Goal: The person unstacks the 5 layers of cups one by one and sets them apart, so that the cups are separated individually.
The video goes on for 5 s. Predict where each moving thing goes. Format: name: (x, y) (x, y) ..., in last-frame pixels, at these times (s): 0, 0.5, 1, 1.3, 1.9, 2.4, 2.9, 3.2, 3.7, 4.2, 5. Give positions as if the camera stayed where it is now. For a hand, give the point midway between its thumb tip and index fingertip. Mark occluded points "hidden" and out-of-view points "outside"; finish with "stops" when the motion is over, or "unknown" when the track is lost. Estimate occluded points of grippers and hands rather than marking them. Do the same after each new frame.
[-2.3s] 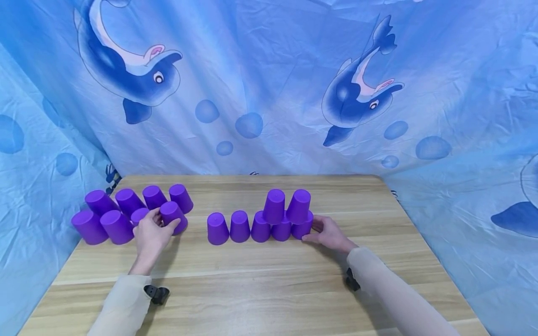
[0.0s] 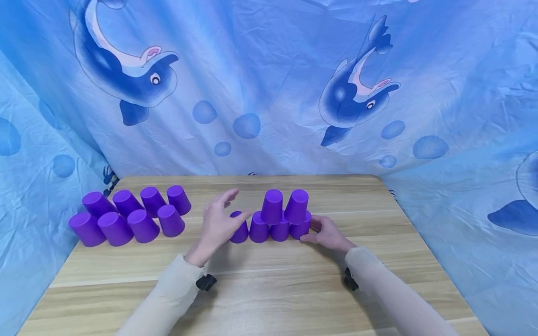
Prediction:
purple cup: (272, 206) (272, 206) (272, 205) (272, 205) (246, 202) (214, 199) (176, 204) (146, 208) (107, 220) (86, 240) (78, 256)
left hand: (240, 202) (265, 204) (271, 204) (270, 204) (243, 200) (209, 198) (168, 204) (138, 208) (99, 220) (74, 238) (63, 254)

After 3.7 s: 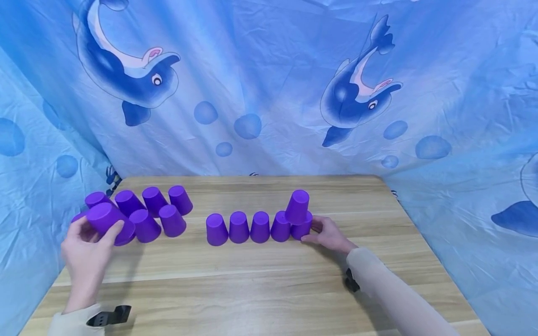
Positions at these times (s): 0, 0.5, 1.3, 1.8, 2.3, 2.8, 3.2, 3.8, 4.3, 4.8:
purple cup: (108, 220) (88, 240) (81, 255) stops
left hand: (101, 220) (76, 237) (66, 253) (67, 253) (60, 248) (94, 219) (188, 204) (253, 201) (284, 200) (297, 200)

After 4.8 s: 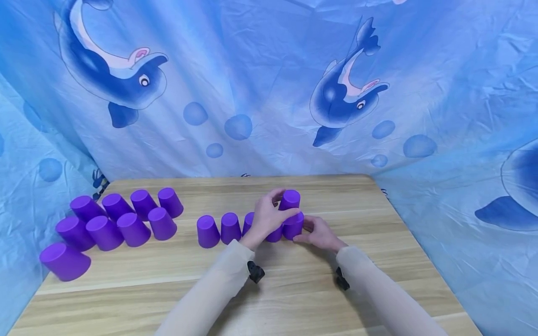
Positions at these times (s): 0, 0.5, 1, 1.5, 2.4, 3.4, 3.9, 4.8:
purple cup: (289, 205) (282, 203) (247, 202) (192, 202) (136, 225) (108, 247) (105, 252) (98, 253)
left hand: (288, 200) (281, 199) (244, 196) (187, 196) (126, 219) (94, 240) (89, 247) (80, 236)

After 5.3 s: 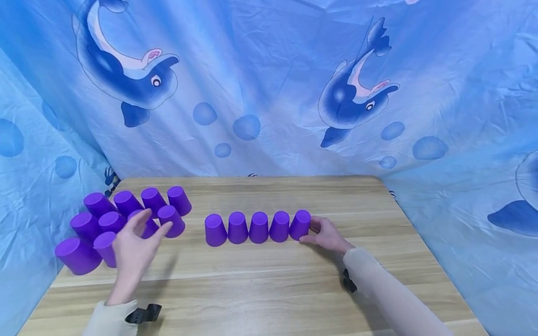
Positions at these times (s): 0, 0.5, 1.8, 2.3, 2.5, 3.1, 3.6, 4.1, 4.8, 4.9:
purple cup: (216, 230) (216, 230) (203, 231) (186, 237) (176, 241) (149, 248) (140, 247) (140, 248) (137, 245) (137, 245)
left hand: (152, 218) (198, 222) (196, 226) (178, 232) (167, 236) (140, 244) (130, 245) (128, 235) (178, 220) (188, 221)

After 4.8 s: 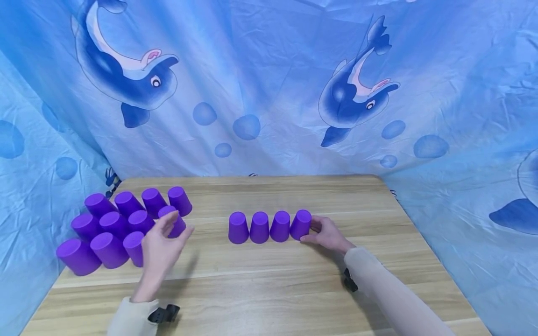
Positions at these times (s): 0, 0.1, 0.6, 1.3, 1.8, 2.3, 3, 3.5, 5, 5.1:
purple cup: (238, 228) (238, 228) (238, 228) (237, 227) (219, 231) (195, 238) (175, 243) (170, 246) stops
left hand: (178, 221) (188, 221) (218, 221) (231, 222) (213, 225) (187, 232) (165, 238) (158, 239) (237, 220) (246, 220)

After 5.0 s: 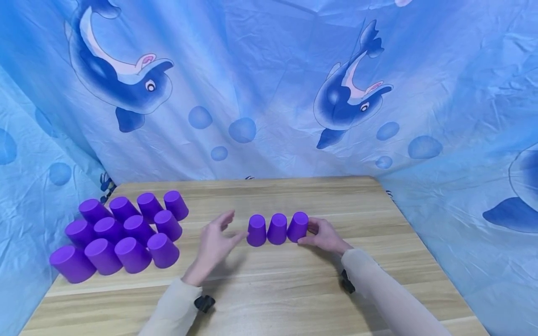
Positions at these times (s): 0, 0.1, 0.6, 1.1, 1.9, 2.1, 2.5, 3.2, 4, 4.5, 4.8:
purple cup: (256, 231) (256, 231) (257, 230) (244, 220) (212, 204) (209, 201) (203, 200) stops
left hand: (234, 224) (243, 223) (253, 229) (238, 217) (203, 201) (200, 199) (195, 198) (192, 198) (233, 208) (271, 229) (275, 229)

